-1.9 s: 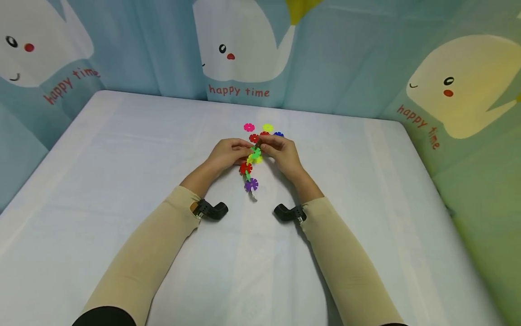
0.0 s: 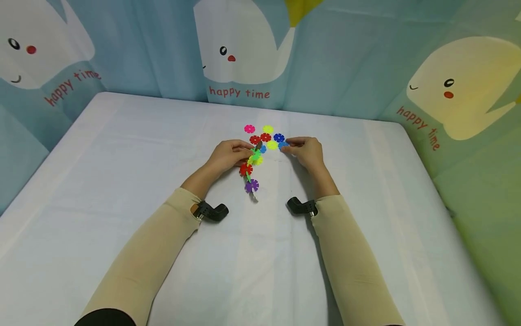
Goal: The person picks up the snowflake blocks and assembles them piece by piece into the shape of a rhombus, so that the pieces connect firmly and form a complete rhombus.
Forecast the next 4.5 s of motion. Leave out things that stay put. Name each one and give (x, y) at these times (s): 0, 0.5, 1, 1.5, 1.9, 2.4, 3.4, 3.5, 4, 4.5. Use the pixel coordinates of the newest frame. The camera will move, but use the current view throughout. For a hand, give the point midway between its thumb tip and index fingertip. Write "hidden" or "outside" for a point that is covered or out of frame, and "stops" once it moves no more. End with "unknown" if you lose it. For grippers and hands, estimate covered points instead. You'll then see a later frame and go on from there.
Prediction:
light blue snowflake block: (282, 145) (284, 144) (277, 147) (271, 145) (267, 143) (265, 142) (262, 141) stops
right hand: (295, 144) (294, 145) (291, 142) (284, 140) (281, 139) (278, 138) (276, 138) stops

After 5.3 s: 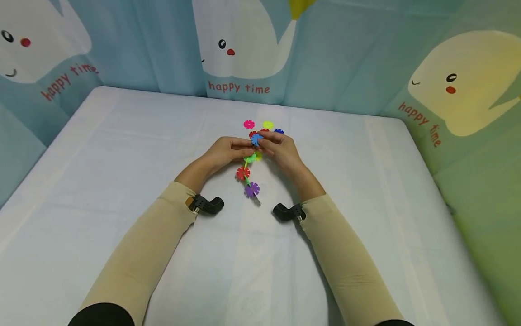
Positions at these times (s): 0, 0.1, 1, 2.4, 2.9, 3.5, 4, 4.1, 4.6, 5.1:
dark blue snowflake block: (279, 132) (279, 132) (279, 132) (277, 134) (279, 134) (282, 137) (281, 139) (281, 140) (273, 143) (267, 143)
left hand: (264, 148) (264, 147) (264, 140) stops
right hand: (268, 138) (268, 137) (273, 134) (291, 130) (291, 134) (294, 133) (293, 138) (293, 138) (285, 141) (279, 141)

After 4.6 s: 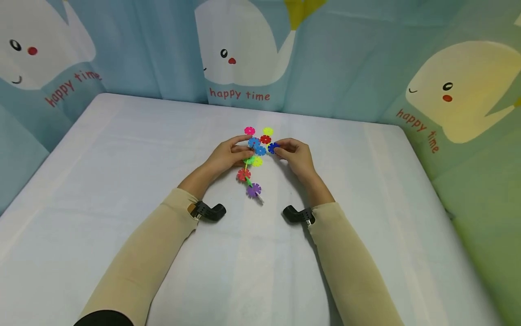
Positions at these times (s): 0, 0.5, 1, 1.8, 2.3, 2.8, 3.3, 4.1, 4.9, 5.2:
dark blue snowflake block: (274, 149) (267, 149) (266, 148) (264, 149) stops
right hand: (286, 146) (279, 146) (277, 148) (277, 148) (276, 149) (275, 150) (274, 150) (277, 148) (287, 145) (285, 144)

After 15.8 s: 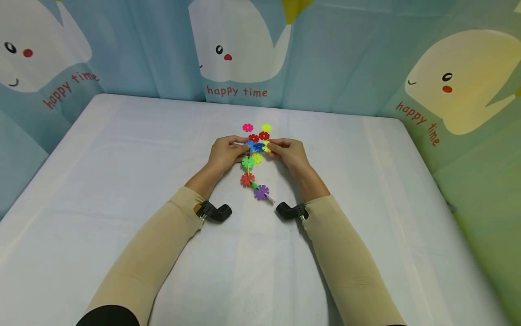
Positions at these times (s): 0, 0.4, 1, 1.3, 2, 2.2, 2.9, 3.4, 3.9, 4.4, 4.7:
multicolored snowflake block chain: (247, 171) (249, 171) (248, 170) (247, 169) (237, 163) stops
light blue snowflake block: (251, 146) (250, 146) (249, 145) (247, 143) (236, 138) stops
dark blue snowflake block: (259, 147) (257, 147) (256, 147) (254, 144) (243, 138) stops
yellow snowflake block: (266, 147) (266, 147) (265, 146) (264, 145) (252, 138) stops
yellow snowflake block: (266, 128) (266, 128) (266, 128) (266, 128) (266, 128) (266, 128) (265, 129) (267, 129) (272, 132) (270, 142) (267, 144)
left hand: (260, 144) (260, 144) (258, 141) (255, 140) (244, 135) stops
right hand: (279, 144) (278, 144) (279, 143) (280, 143) (287, 138) (287, 131) (278, 126) (280, 129) (284, 130) (282, 141) (281, 143)

